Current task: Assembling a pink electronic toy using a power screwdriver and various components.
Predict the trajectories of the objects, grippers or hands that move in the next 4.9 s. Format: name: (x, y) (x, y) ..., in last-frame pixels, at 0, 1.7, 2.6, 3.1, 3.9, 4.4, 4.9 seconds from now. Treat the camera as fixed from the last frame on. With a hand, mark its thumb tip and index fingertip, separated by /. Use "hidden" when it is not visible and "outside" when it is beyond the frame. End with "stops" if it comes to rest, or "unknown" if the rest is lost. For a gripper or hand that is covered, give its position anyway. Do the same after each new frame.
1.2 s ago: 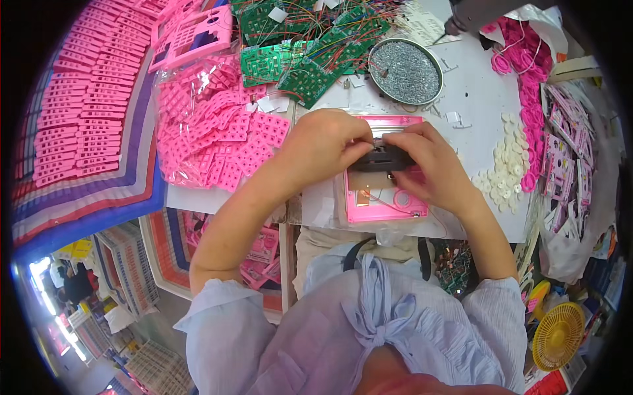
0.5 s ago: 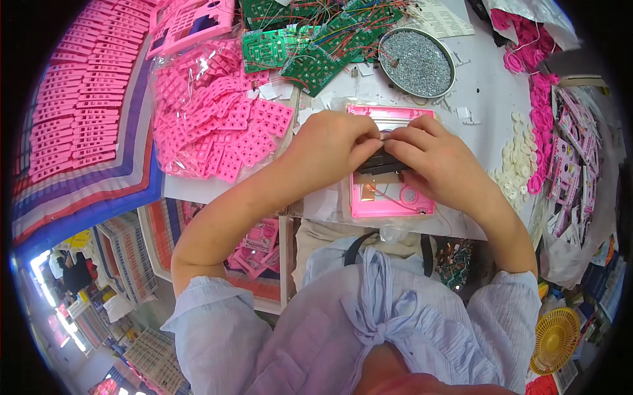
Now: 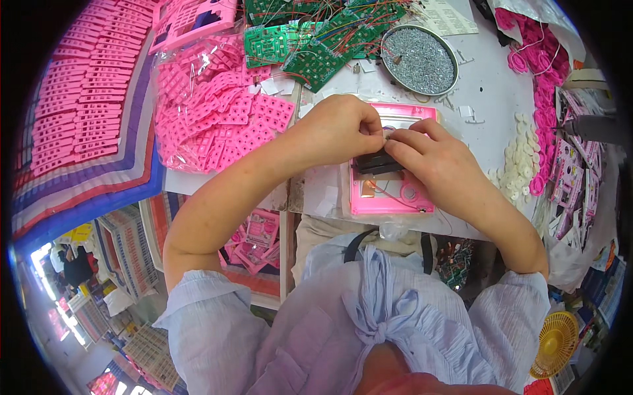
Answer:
black plastic module: (378, 161) (389, 155) (389, 155) (401, 154) (393, 156) (395, 157) (401, 154)
gray power screwdriver: (596, 128) (575, 97) (568, 196) (561, 202) (530, 196) (525, 205) (581, 88)
left hand: (378, 143)/(372, 137) (412, 70)/(412, 68) (405, 166)/(411, 156) (399, 167)/(392, 145) (384, 175)/(376, 151) (389, 177)/(376, 154) (387, 176)/(379, 146)
right hand: (411, 171)/(393, 146) (593, 86)/(579, 63) (527, 192)/(536, 134) (482, 187)/(497, 136) (407, 176)/(421, 138) (390, 178)/(412, 146) (414, 174)/(405, 93)

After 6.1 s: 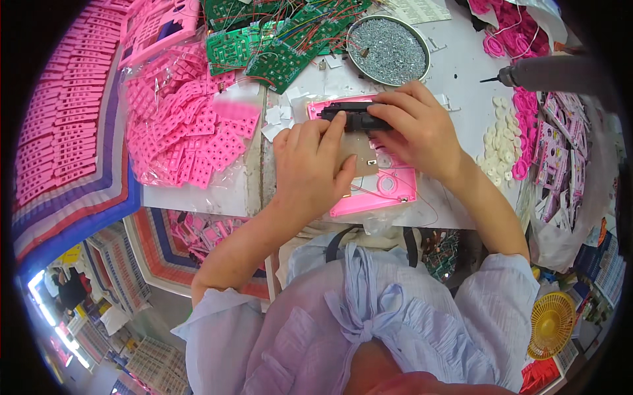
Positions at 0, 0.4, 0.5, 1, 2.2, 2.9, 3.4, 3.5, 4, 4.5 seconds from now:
pink toy housing with circuit board: (366, 163) (365, 158) (366, 157) (361, 166) (361, 166) (372, 167) (256, 241) (227, 268) hidden hidden
black plastic module: (356, 117) (353, 108) (354, 107) (367, 120) (367, 120) (381, 122) (248, 208) (217, 250) hidden hidden
gray power screwdriver: (566, 75) (566, 75) (566, 75) (566, 75) (584, 209) (504, 101) outside stops
magenta plastic knob: hidden hidden hidden hidden hidden hidden hidden hidden (468, 110) (391, 191)
left hand: (345, 160)/(343, 114) (345, 153)/(341, 107) (346, 154)/(339, 108) (355, 113)/(351, 93) (389, 165)/(390, 160) (371, 136)/(373, 116) (239, 226)/(242, 196) (217, 268)/(216, 236) (389, 192)/(386, 152) (398, 176)/(405, 162)
right hand: (383, 132)/(373, 107) (377, 122)/(371, 98) (379, 118)/(372, 97) (540, 64)/(561, 52) (518, 213)/(514, 142) (402, 93)/(413, 86) (484, 49)/(481, 35) (479, 44)/(475, 32) (456, 126)/(459, 98) (391, 203)/(387, 156)

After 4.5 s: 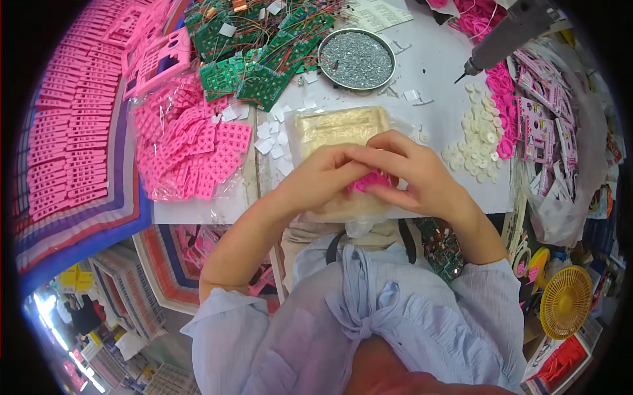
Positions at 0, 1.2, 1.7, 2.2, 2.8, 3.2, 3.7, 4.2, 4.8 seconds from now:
magenta plastic knob: (371, 182) (364, 168) stops
pink toy housing frame: (158, 62) (141, 72) (189, 110) (252, 161) (427, 136) (362, 139) (360, 135) (360, 143) (357, 150)
printed cartoon faceplate: hidden hidden hidden (530, 122) (500, 157) (316, 188) (331, 172) stops
left hand: (374, 168)/(382, 155) (166, 73)/(158, 66) (129, 57)/(121, 56) (219, 180)/(204, 147) (416, 214)/(400, 161) (313, 164)/(301, 121) (319, 180)/(262, 114) (329, 180)/(274, 121) (330, 183)/(270, 125)
right hand: (372, 193)/(360, 150) (408, 155)/(403, 130) (466, 165)/(466, 152) (529, 144)/(547, 125) (517, 176)/(527, 120) (392, 177)/(372, 144) (389, 138)/(358, 150) (362, 183)/(346, 158) (358, 210)/(341, 165)

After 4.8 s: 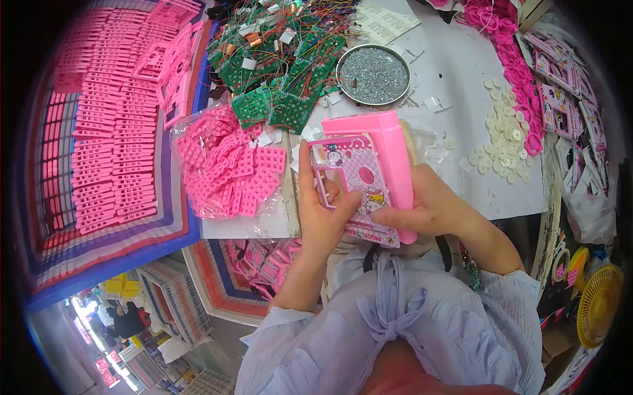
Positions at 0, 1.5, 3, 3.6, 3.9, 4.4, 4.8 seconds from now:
pink toy housing frame: (374, 166) (355, 171) (372, 172) stops
printed cartoon faceplate: (354, 188) (358, 184) (384, 210) hidden hidden hidden hidden
small white plastic disc: hidden hidden hidden hidden (397, 215) (387, 198) (388, 192)
left hand: (358, 197)/(300, 147) (279, 149)/(311, 145) (364, 208)/(377, 179) (387, 209)/(388, 200) (399, 221)/(399, 227) (388, 207)/(384, 209) (350, 196)/(345, 182)
right hand: (378, 221)/(363, 180) (400, 206)/(386, 182) (412, 185)/(400, 149) (448, 186)/(438, 169) (411, 225)/(404, 205) (395, 197)/(394, 189) (399, 177)/(398, 169)

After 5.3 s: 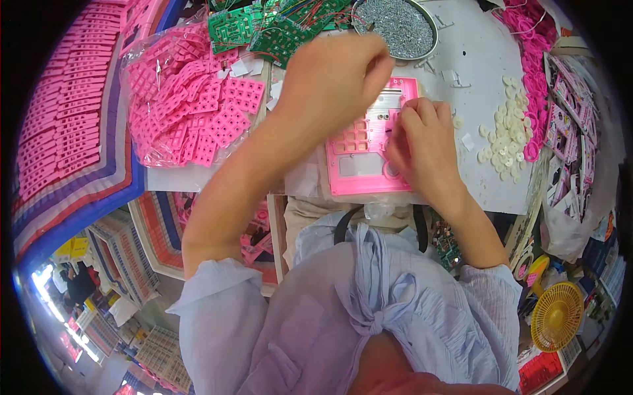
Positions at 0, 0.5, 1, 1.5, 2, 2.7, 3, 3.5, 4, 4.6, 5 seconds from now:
gray power screwdriver: hidden hidden (576, 174) (549, 183) (486, 169) (573, 90) (577, 66) stops
pink toy housing frame: (373, 137) (373, 137) (373, 137) (376, 129) (371, 116) (369, 133) stops
pink rubber keypad: (243, 96) (243, 96) (243, 96) (243, 96) (243, 96) (239, 99) (231, 99) (251, 103) (329, 207) (344, 135) (338, 132)
left hand: (385, 65)/(376, 61) (397, 24)/(387, 26) (396, 157)/(396, 155) (389, 162)/(386, 151) (387, 168)/(385, 158) (247, 101)/(241, 101) (237, 113)/(228, 103) (256, 98)/(250, 83) (343, 202)/(339, 171) (290, 163)/(283, 141) (255, 102)/(247, 84)

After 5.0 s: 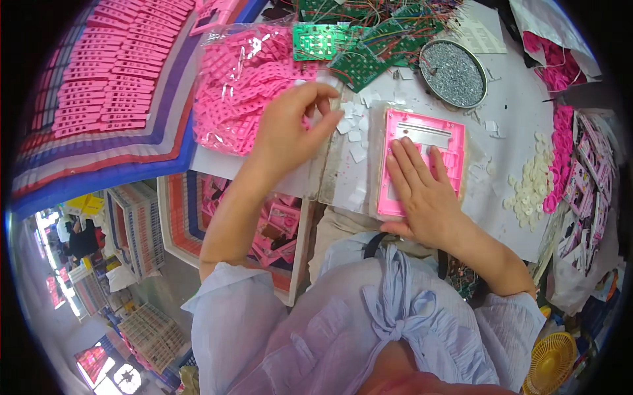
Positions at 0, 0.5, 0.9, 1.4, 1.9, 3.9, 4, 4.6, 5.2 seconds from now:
circuit board with wires: (358, 66) (358, 66) (366, 53) (374, 38) (383, 171) (393, 193) (401, 205) (428, 267) (410, 165)
left hand: (335, 114)/(331, 95) (346, 60)/(320, 60) (359, 48)/(331, 44) (369, 51)/(362, 36) (363, 166)/(344, 125) (383, 196)/(386, 182) (386, 204)/(391, 194) (393, 269)/(414, 261) (377, 243)/(379, 194)
right hand: (387, 227)/(393, 158) (389, 235)/(397, 167) (389, 234)/(395, 168) (411, 216)/(414, 151) (422, 161)/(398, 151) (446, 213)/(442, 205) (452, 221)/(449, 215) (428, 318)/(422, 232) (411, 162)/(409, 138)

